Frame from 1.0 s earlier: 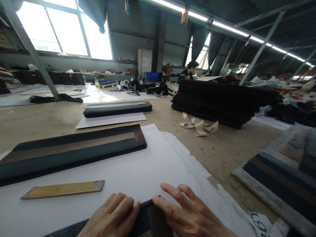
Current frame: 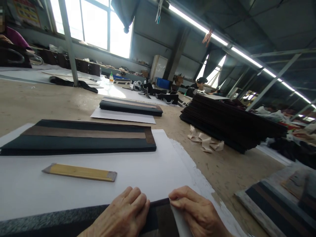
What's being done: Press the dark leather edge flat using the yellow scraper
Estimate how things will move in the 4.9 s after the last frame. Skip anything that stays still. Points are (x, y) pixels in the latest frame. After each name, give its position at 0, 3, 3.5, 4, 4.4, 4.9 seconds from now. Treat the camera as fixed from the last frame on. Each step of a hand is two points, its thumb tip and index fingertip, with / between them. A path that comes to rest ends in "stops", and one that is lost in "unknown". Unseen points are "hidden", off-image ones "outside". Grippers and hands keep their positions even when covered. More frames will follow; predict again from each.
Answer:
yellow scraper: (80, 172) (80, 172) (85, 172) (96, 169) (170, 191) (180, 197)
dark leather panel: (91, 225) (57, 228) outside outside (72, 232) (88, 228)
left hand: (140, 210)/(150, 210) (98, 216)/(108, 219) unknown

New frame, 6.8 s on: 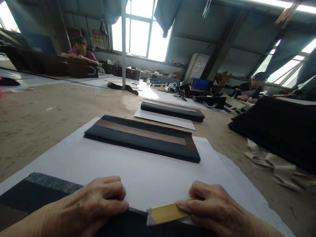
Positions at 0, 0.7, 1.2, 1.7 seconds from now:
yellow scraper: (177, 211) (152, 202) (138, 198) (120, 192)
dark leather panel: (106, 219) (95, 218) (86, 218) (75, 219)
left hand: (112, 203)/(129, 215) (114, 212)/(132, 212) (83, 194)/(98, 204) (77, 201)/(102, 203)
right hand: (193, 215)/(177, 208) (173, 206)/(158, 200) (164, 204)/(150, 198) (151, 198)/(138, 193)

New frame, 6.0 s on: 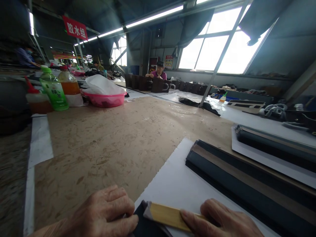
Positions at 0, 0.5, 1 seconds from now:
dark leather panel: hidden (144, 225) (148, 232)

